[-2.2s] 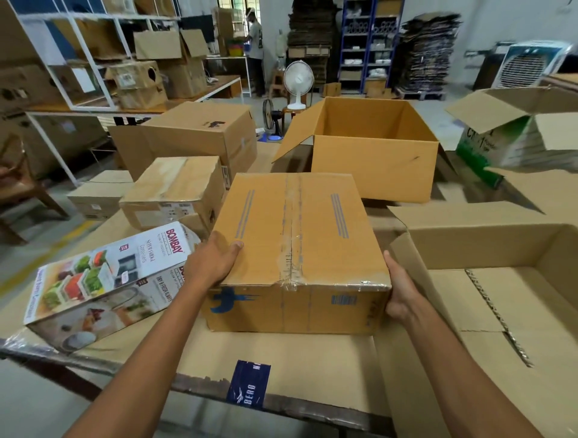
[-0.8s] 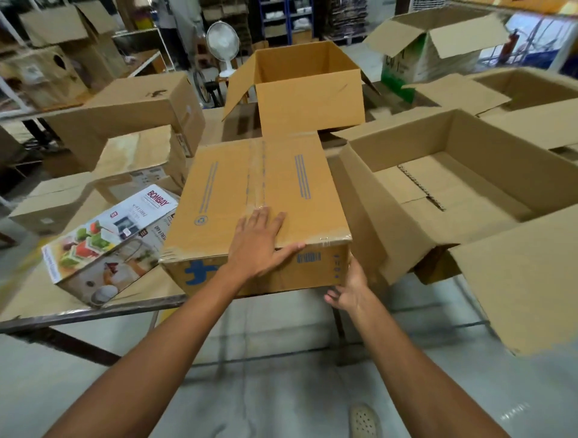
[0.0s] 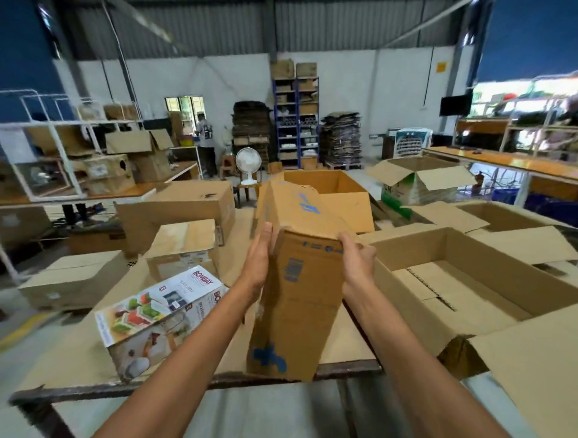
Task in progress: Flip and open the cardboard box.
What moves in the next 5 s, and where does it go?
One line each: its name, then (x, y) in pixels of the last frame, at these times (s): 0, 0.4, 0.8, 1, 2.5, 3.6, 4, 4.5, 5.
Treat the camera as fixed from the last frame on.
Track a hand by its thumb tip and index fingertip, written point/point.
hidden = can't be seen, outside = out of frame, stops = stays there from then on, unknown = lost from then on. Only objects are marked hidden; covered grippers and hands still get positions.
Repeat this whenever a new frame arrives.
orange-brown cardboard box with blue logo: (303, 275) (297, 269) (308, 287) (308, 294) (301, 299) (305, 323) (303, 318) (296, 292) (292, 257)
left hand: (268, 223)/(282, 225) (269, 235)/(266, 231) (234, 289)/(243, 285) (231, 316)/(235, 310) (256, 240)/(258, 247) (295, 374)/(272, 333) (279, 304)/(268, 287) (251, 248)/(251, 248) (251, 199)/(244, 185)
right hand: (339, 234)/(352, 246) (315, 226)/(327, 217) (278, 250)/(276, 242) (281, 283)/(290, 267) (369, 232)/(366, 233) (369, 350)/(357, 327) (346, 293)/(349, 288) (335, 247)/(332, 241) (319, 213)/(328, 194)

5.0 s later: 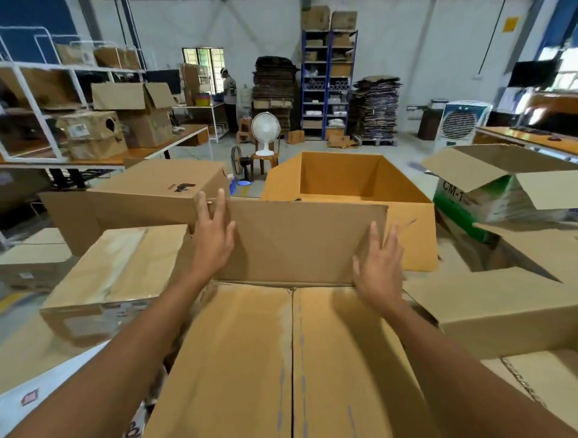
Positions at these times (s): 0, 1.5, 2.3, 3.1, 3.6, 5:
orange-brown cardboard box with blue logo: (294, 348) outside outside outside outside outside
left hand: (232, 222)/(222, 194) outside/(157, 409) outside outside outside outside
right hand: (353, 258)/(375, 224) outside outside outside outside outside

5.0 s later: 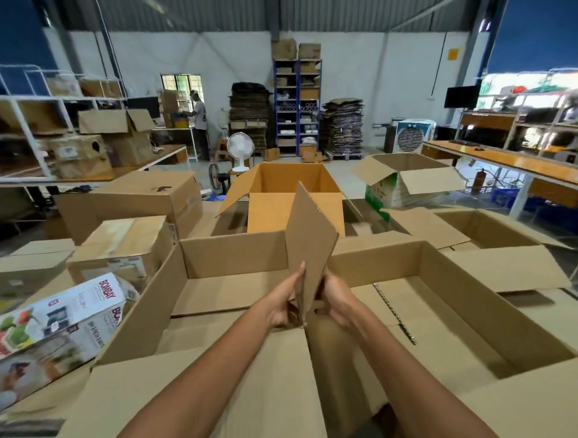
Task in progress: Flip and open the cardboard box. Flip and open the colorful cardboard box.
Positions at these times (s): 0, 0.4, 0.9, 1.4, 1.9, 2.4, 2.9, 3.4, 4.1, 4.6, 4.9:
orange-brown cardboard box with blue logo: (221, 316) (212, 302) (237, 298) (235, 300) (215, 319) (218, 321) (236, 318) (234, 317) (224, 308) stops
left hand: (310, 261)/(327, 294) (307, 229)/(314, 251) (317, 262)/(313, 253) (296, 269)/(297, 246) (293, 300)/(302, 309) (165, 343)/(153, 346) (149, 372)/(136, 361) (143, 395)/(128, 365) outside outside outside
right hand: (315, 262)/(297, 274) (296, 250)/(290, 242) (324, 265)/(316, 254) (309, 276)/(303, 276) (300, 294)/(293, 296) (297, 325)/(275, 323) (229, 387)/(254, 360) (225, 389)/(245, 346) outside outside outside

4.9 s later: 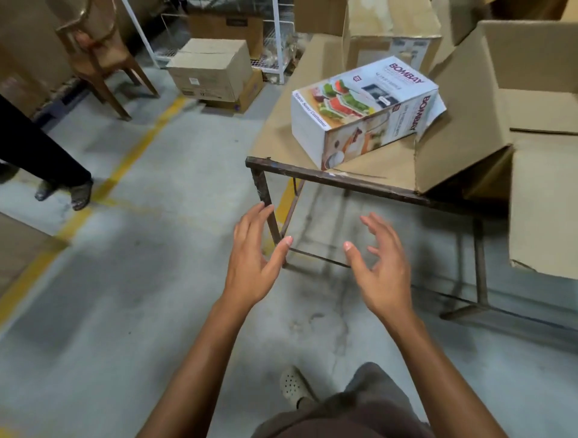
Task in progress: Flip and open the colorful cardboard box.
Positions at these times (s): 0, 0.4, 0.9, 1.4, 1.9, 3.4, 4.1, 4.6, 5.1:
colorful Bombay food container box: (364, 112) (364, 112) (361, 116) (353, 122) (337, 93) (335, 72) (343, 93) (338, 104) (347, 107)
left hand: (287, 234)/(273, 206) (302, 139)/(291, 118) (357, 54)/(349, 39) (354, 56)/(358, 78) (302, 21)/(320, 42) outside outside outside outside
right hand: (348, 243)/(360, 216) (359, 159)/(368, 140) (381, 87)/(405, 89) (369, 96)/(382, 98) (342, 67)/(369, 38) outside (355, 0)/outside (372, 4)/(374, 0) outside

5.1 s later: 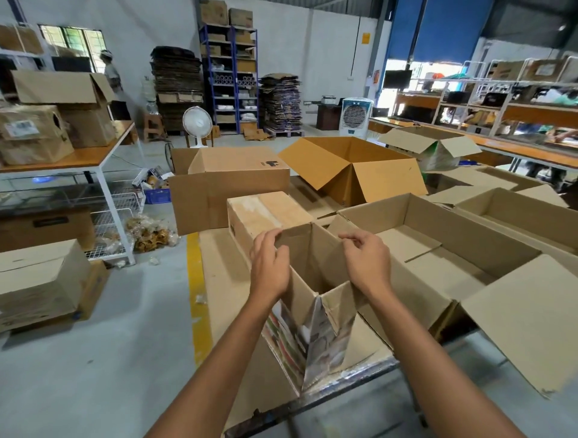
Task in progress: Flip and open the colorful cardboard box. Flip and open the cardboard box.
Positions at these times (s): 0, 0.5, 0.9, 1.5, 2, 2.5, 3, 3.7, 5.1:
small taped Pico cardboard box: (266, 217) (266, 217) (266, 217) (266, 217) (266, 217) (266, 217) (266, 217) (261, 221) (229, 227)
left hand: (279, 247)/(283, 232) (280, 236)/(272, 229) (289, 267)/(264, 232) outside (25, 423)/(35, 394) (122, 297)/(129, 282) (202, 218)/(209, 209) (256, 201)/(258, 192) (209, 213)/(216, 210)
right hand: (346, 238)/(337, 232) (342, 243)/(338, 238) (392, 268)/(388, 243) outside/(266, 431) (128, 391)/(153, 362) (164, 304)/(178, 289) (224, 229)/(236, 220) (266, 223)/(286, 235) (229, 263)/(248, 261)

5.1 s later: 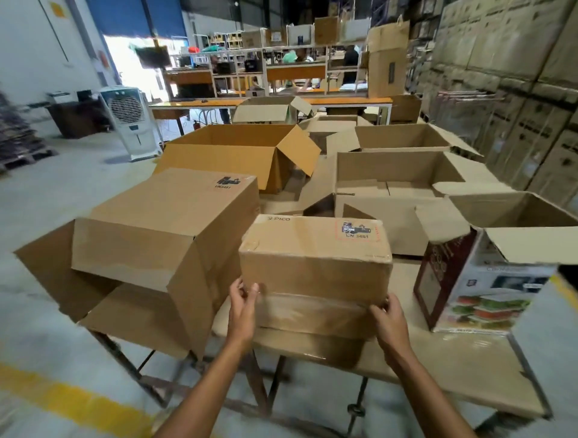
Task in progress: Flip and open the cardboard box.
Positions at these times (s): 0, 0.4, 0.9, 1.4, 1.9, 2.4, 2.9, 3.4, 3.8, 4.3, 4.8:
small taped Pico cardboard box: (314, 275) (314, 273) (312, 270) (308, 255) (310, 283) (312, 281) (308, 280) (324, 283) (322, 287) (300, 284) (300, 285)
left hand: (258, 285)/(244, 277) (267, 189)/(258, 181) (282, 219)/(267, 211) (258, 211)/(252, 223) (278, 267)/(273, 264) (306, 271)/(309, 264) (235, 247)/(231, 219) (269, 251)/(263, 259) (264, 266)/(263, 271) (240, 259)/(244, 259) (261, 262)/(276, 242)
right hand: (368, 306)/(376, 287) (362, 218)/(372, 205) (345, 235)/(374, 227) (370, 218)/(382, 214) (354, 276)/(366, 276) (323, 271)/(354, 255) (331, 264)/(358, 251) (373, 243)/(368, 252) (394, 239)/(394, 225) (367, 265)/(372, 279) (358, 275)/(357, 257)

